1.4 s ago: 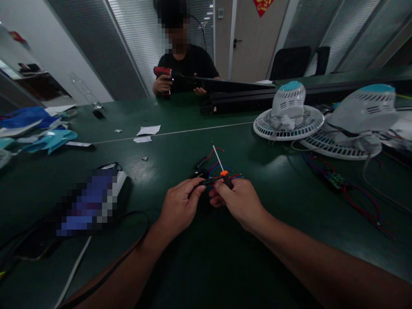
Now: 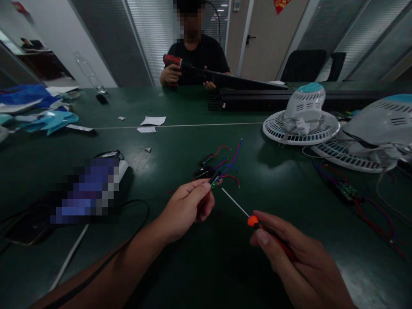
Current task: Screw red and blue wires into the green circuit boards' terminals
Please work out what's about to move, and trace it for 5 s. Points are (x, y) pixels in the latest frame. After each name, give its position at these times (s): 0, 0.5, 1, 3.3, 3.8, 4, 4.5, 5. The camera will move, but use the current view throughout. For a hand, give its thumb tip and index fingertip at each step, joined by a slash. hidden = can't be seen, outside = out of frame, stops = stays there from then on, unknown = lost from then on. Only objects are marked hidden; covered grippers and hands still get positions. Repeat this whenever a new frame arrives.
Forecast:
left hand: (212, 183)/(221, 190) (216, 185)/(221, 195) (216, 185)/(217, 200) (213, 198)/(223, 179) stops
right hand: (259, 233)/(250, 217) (254, 225)/(245, 208) (258, 234)/(248, 214) unknown

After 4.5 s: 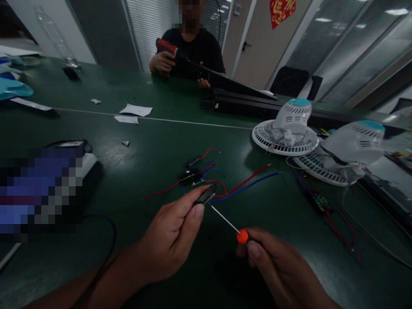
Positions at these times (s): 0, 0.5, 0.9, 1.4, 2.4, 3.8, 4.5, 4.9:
right hand: (250, 245)/(240, 257) (246, 245)/(238, 243) (244, 248)/(238, 230) (245, 249)/(235, 260) (251, 252)/(239, 261) (246, 251)/(235, 255) (250, 262)/(231, 237) (244, 250)/(234, 250)

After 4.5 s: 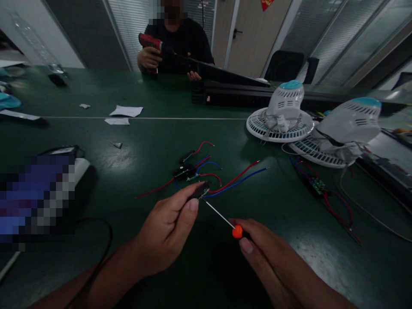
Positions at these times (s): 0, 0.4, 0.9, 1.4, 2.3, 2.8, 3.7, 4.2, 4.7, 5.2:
orange and black screwdriver: (238, 232) (237, 232) (237, 233) (239, 233) (240, 234) (235, 228) (224, 210) (223, 208) (224, 208) (243, 205)
green circuit board with red and blue wires: (200, 192) (200, 192) (201, 192) (201, 193) (201, 193) (199, 189) (190, 186) (192, 186) (190, 187) (193, 186)
left hand: (194, 204)/(207, 186) (196, 203)/(207, 185) (195, 204)/(206, 184) (195, 205)/(207, 186) (195, 206)/(207, 184) (197, 197)/(203, 199) (192, 188)/(194, 183) (191, 188)/(195, 183) (184, 186)/(187, 179) (194, 188)/(195, 184)
right hand: (243, 249)/(225, 227) (239, 238)/(230, 240) (239, 243)/(231, 235) (241, 248)/(224, 234) (237, 242)/(232, 228) (234, 232)/(227, 233) (224, 220)/(223, 208) (222, 220)/(222, 207) (222, 221)/(222, 209) (240, 217)/(241, 211)

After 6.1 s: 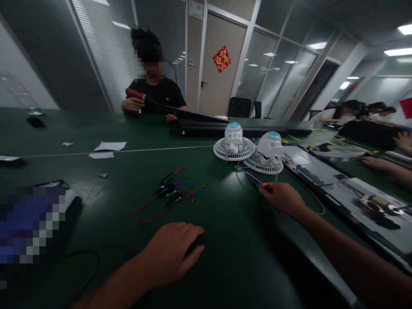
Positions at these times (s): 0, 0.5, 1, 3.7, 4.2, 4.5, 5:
orange and black screwdriver: (265, 185) (256, 186) (205, 205) (209, 234) stops
green circuit board with red and blue wires: (261, 188) (256, 190) (190, 217) (171, 225) stops
left hand: (200, 248)/(204, 238) (201, 250)/(205, 239) (185, 202)/(194, 212) (173, 200)/(176, 221) stops
right hand: (261, 193)/(261, 188) (253, 194)/(253, 189) (189, 215)/(191, 220) (217, 223)/(209, 242) (214, 227)/(219, 257) (215, 233)/(221, 256) (215, 235)/(211, 251)

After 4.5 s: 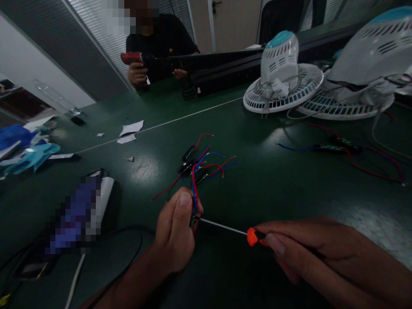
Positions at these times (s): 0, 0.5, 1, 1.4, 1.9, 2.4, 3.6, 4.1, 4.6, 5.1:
right hand: (265, 239)/(278, 272) (265, 242)/(260, 264) (271, 241)/(261, 263) (273, 230)/(250, 219) (270, 237)/(254, 229) (268, 237)/(259, 221) unknown

